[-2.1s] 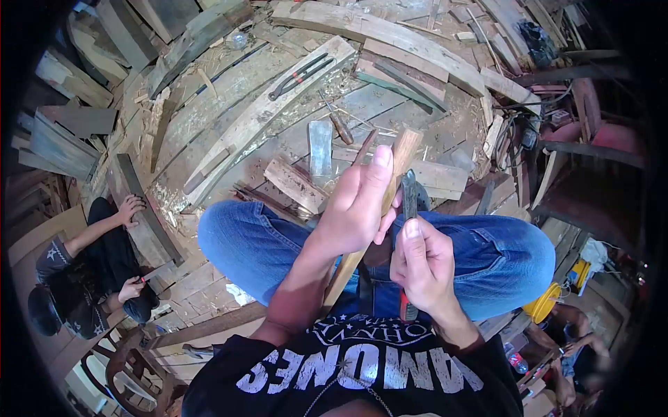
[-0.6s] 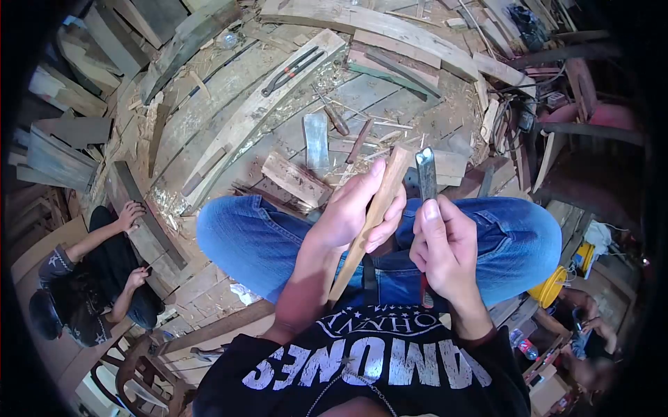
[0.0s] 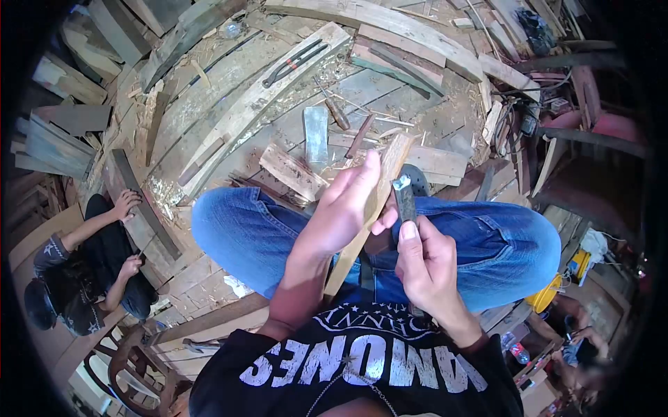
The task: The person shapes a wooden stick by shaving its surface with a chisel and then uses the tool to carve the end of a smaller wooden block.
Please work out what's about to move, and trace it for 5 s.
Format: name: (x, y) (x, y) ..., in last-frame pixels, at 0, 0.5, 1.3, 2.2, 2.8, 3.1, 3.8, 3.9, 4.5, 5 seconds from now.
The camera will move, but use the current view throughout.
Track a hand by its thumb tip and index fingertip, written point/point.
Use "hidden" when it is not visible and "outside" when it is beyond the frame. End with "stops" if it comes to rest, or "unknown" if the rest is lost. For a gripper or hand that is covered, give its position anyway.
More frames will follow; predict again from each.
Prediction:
long wooden stick: (368, 216) (365, 214) (367, 211) (368, 226) (366, 221) (372, 226) (380, 247) (386, 245) (380, 239) (386, 234)
chisel with red and black handle: (410, 242) (399, 243) (395, 235) (405, 255) (402, 238) (409, 249) (598, 314) (567, 287) (416, 259) (413, 259)
left hand: (368, 147)/(399, 190) (378, 154)/(388, 194) (377, 149)/(384, 189) (378, 171)/(393, 208) (384, 163)/(387, 191) (392, 169)/(390, 191) (405, 209)/(402, 235) (408, 202)/(407, 236) (397, 193)/(409, 219) (409, 197)/(406, 214)
right hand: (402, 228)/(396, 243) (399, 219)/(391, 244) (391, 208)/(375, 216) (401, 225)/(391, 243) (401, 199)/(392, 223) (413, 203)/(405, 232) unknown

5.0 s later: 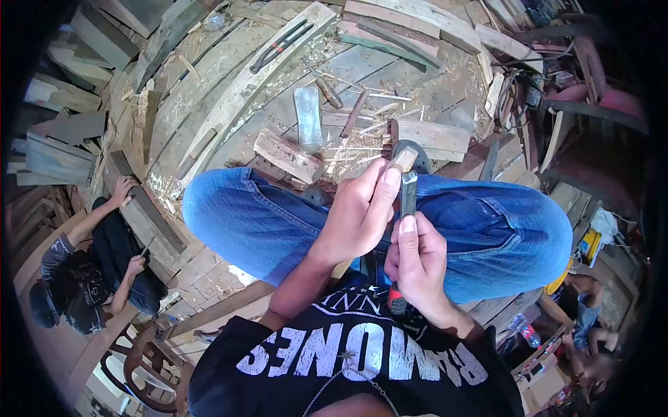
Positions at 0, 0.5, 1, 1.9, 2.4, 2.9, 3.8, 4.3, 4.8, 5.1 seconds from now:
long wooden stick: (371, 214) (370, 214) (369, 216) (366, 211) (364, 213) (353, 227) (338, 175) stops
chisel with red and black handle: (403, 242) (401, 238) (400, 240) (397, 230) (406, 232) (470, 224) (374, 170) (367, 194) (367, 226) (365, 229)
left hand: (393, 172)/(393, 191) (390, 168)/(390, 192) (391, 169)/(391, 192) (389, 162)/(390, 184) (387, 161)/(387, 170) (370, 179)/(380, 203) (342, 95)/(358, 109) (343, 94)/(356, 118) stops
right hand: (404, 219)/(392, 238) (405, 215)/(393, 238) (403, 218)/(388, 235) (403, 200)/(388, 224) (412, 189)/(403, 225) (498, 173)/(470, 205) (354, 126)/(361, 100) (353, 150)/(369, 112) (361, 243)/(377, 202) (364, 243)/(376, 211)

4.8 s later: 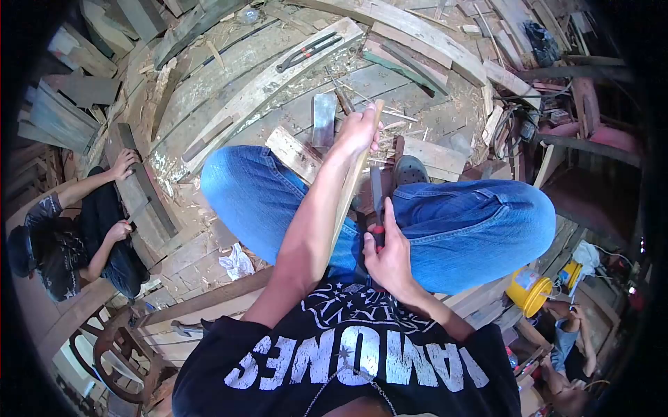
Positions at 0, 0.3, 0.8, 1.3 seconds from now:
chisel with red and black handle: (379, 219) (376, 223) (385, 177) (381, 174)
right hand: (371, 235)/(391, 198) (374, 236)/(387, 207) (381, 170)/(392, 143) (375, 173)/(385, 143)

